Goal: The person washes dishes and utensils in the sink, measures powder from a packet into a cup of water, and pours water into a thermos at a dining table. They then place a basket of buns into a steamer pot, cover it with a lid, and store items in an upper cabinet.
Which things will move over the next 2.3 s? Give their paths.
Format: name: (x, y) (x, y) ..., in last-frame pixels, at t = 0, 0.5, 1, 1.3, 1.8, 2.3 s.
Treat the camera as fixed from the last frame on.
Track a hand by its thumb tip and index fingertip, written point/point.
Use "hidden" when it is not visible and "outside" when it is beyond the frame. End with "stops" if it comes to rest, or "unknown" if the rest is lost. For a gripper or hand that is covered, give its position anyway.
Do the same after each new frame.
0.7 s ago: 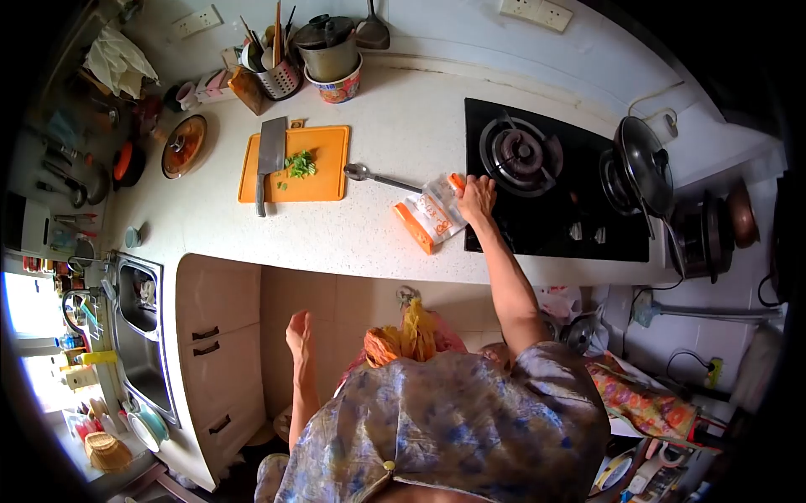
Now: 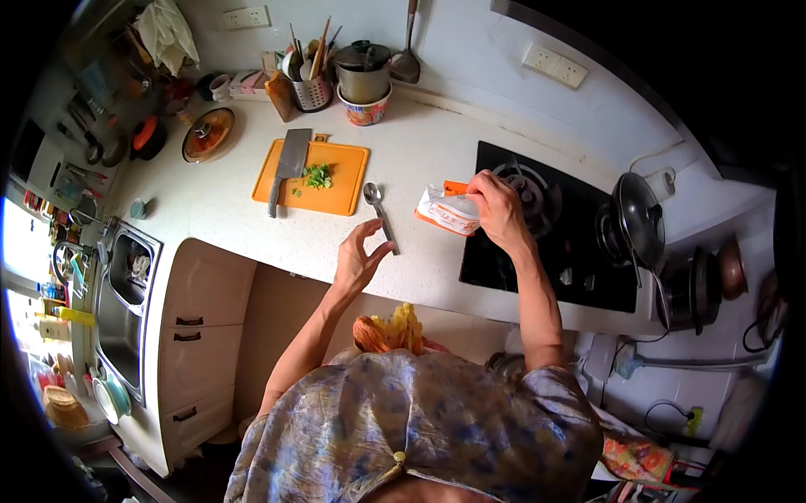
orange and white powder packet: (448, 209) (401, 172) (319, 145) (239, 160) (104, 158) (77, 176)
left hand: (390, 242)/(379, 222) (352, 186)/(363, 184) (279, 176)/(281, 166) (187, 173)/(189, 160) (87, 174)/(103, 164) (68, 194)/(73, 186)
right hand: (478, 194)/(478, 190) (461, 159)/(484, 110) (344, 143)/(333, 135) (262, 133)/(244, 126) (111, 126)/(93, 129) unknown

